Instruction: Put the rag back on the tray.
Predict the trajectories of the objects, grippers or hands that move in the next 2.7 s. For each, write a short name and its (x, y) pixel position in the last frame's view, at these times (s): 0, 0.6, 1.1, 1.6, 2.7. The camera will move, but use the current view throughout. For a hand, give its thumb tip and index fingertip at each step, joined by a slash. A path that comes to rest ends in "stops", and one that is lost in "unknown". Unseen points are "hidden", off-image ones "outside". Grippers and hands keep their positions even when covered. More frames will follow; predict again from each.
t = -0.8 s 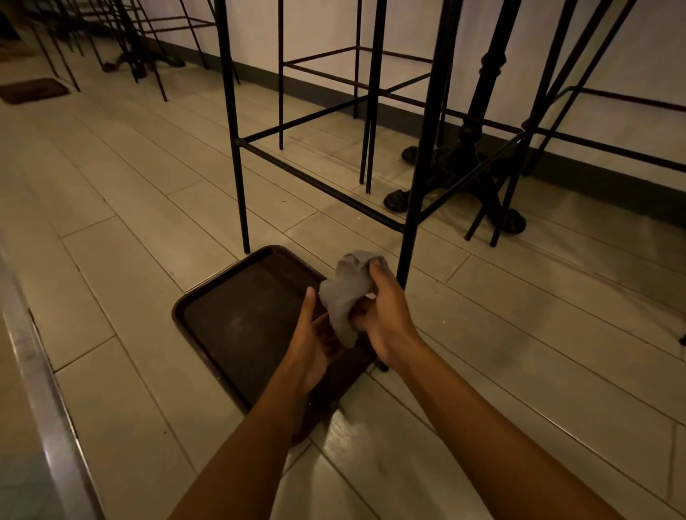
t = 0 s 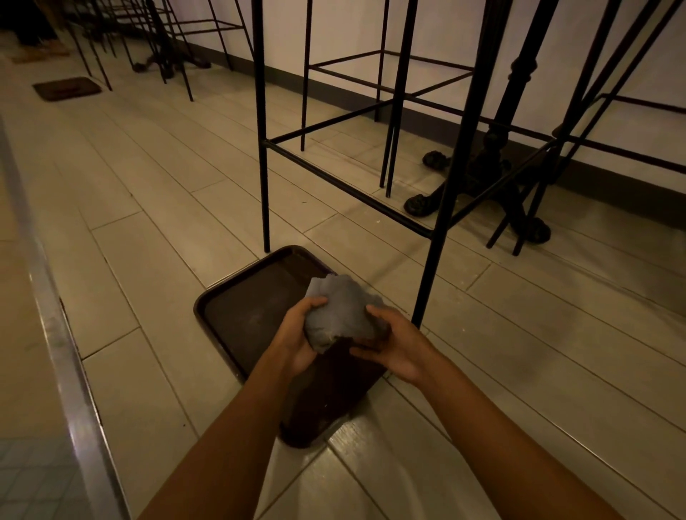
gray cloth rag: (342, 310) (328, 280) (302, 287) (302, 325) (293, 323)
left hand: (328, 300)/(341, 298) (311, 284)/(320, 277) (283, 282)/(287, 269) (277, 318)/(285, 303) (330, 322)/(311, 291)
right hand: (362, 311)/(357, 306) (345, 279)/(341, 265) (316, 296)/(328, 287) (316, 335)/(323, 328) (341, 327)/(362, 299)

